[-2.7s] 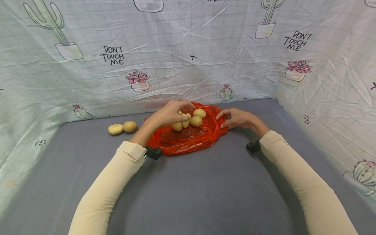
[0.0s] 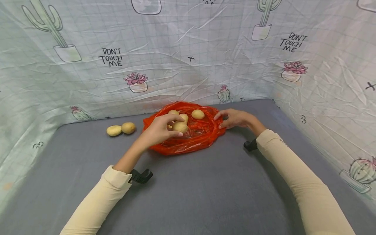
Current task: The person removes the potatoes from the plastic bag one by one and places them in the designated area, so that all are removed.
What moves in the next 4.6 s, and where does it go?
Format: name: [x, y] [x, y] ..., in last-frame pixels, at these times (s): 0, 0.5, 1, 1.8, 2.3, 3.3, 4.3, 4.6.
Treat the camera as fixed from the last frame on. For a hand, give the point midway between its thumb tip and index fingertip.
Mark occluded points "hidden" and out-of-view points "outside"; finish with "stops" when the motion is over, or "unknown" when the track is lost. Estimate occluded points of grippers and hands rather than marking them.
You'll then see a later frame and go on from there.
yellow potato: [180, 128] [174, 132] [167, 136] [156, 136] [148, 135] [139, 134] [131, 136] [129, 137]
left hand: [182, 128] [176, 132] [169, 136] [157, 137] [150, 136] [140, 134] [133, 136] [130, 137]

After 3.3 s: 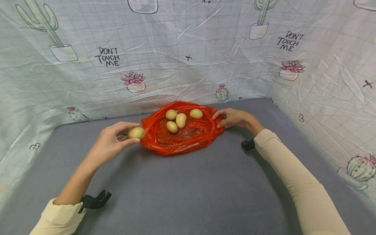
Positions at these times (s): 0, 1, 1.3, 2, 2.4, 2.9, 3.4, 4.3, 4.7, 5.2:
yellow potato: [136, 134] [129, 136] [127, 137] [123, 134] [118, 134] [109, 135] [104, 135] [97, 132] stops
left hand: [138, 134] [130, 136] [128, 137] [124, 135] [119, 134] [111, 134] [106, 133] [98, 130] stops

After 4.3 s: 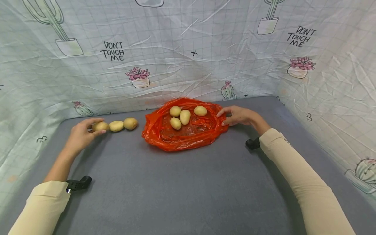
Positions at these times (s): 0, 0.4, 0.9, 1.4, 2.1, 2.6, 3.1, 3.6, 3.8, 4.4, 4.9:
left hand: [103, 125] [102, 124] [104, 124] [106, 125] [109, 119] [132, 116] [147, 116] [157, 115] [161, 114] [173, 113] [177, 115]

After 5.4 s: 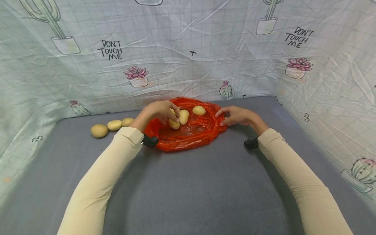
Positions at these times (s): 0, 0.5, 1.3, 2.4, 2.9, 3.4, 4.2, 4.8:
yellow potato: [174, 123] [173, 124] [173, 126] [165, 120] [162, 123] [153, 125] [125, 134] [113, 136]
left hand: [177, 120] [176, 126] [177, 128] [170, 123] [167, 125] [158, 127] [131, 136] [119, 137]

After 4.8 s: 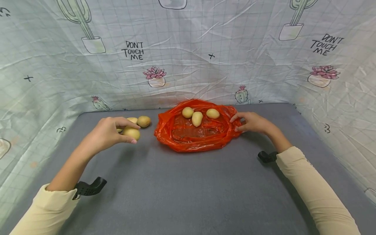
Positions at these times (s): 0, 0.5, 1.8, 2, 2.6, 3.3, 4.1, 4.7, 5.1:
yellow potato: [132, 134] [126, 136] [121, 135] [120, 136] [118, 135] stops
left hand: [137, 136] [131, 138] [126, 137] [124, 136] [120, 134] [117, 134] stops

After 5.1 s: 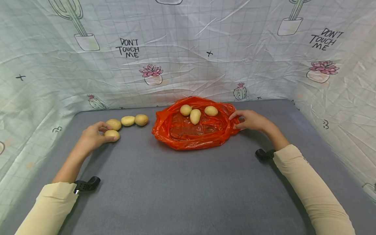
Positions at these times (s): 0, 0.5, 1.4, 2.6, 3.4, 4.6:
left hand: [112, 134] [114, 135] [140, 125] [173, 115] [187, 108] [198, 109]

